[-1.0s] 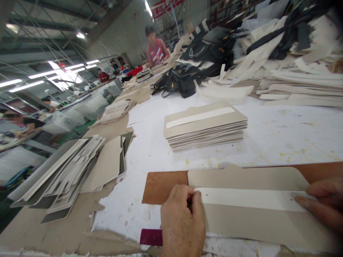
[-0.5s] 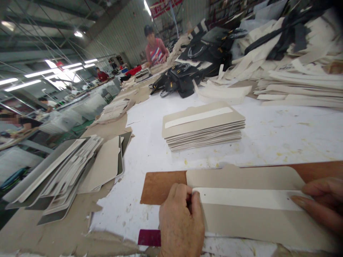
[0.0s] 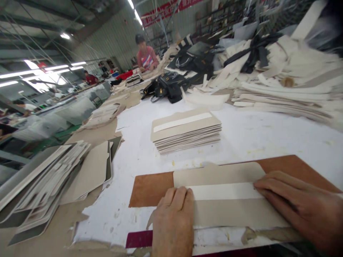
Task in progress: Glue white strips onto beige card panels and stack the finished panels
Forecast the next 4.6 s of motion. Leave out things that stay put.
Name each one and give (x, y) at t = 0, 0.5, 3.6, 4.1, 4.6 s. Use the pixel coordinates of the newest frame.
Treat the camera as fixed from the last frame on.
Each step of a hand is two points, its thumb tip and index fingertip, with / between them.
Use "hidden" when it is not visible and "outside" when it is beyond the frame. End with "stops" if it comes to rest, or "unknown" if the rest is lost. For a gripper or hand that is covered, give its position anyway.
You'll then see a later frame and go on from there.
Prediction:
beige card panel: (222, 200) (222, 200) (222, 200) (218, 203) (207, 155)
white strip: (223, 191) (217, 191) (220, 189) (215, 193) (198, 147)
left hand: (177, 206)/(190, 193) (216, 238)/(200, 192) (205, 225)/(191, 193) unknown
right hand: (270, 186)/(254, 189) (285, 205)/(254, 194) (298, 216)/(262, 194) (268, 196)/(260, 182) (251, 132)/(245, 125)

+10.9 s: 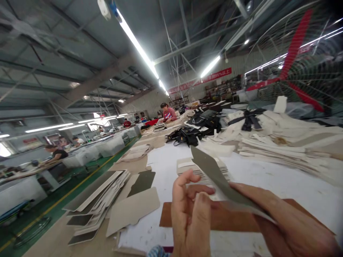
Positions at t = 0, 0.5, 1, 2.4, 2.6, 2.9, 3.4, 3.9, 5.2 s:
beige card panel: hidden (243, 214) (229, 191) (230, 219) stops
amber glue bottle with green nozzle: hidden hidden outside outside outside outside outside (239, 186) (228, 185)
left hand: (196, 188)/(186, 175) (197, 202)/(200, 207) (190, 182)/(187, 178) (233, 246)/(234, 227) (240, 247)/(237, 230) unknown

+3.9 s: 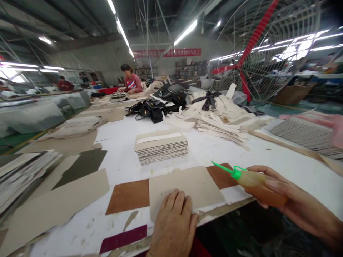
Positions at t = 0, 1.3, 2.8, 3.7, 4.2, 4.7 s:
amber glue bottle with green nozzle: hidden (209, 173) (184, 186) (167, 189) (171, 186) (174, 185)
left hand: (195, 212)/(191, 198) (196, 213)/(192, 198) (200, 215)/(192, 210) stops
right hand: (260, 176)/(247, 173) (223, 172)/(229, 172) (205, 176)/(206, 175) (181, 184)/(184, 181) (183, 182)/(188, 181) (178, 183)/(183, 180)

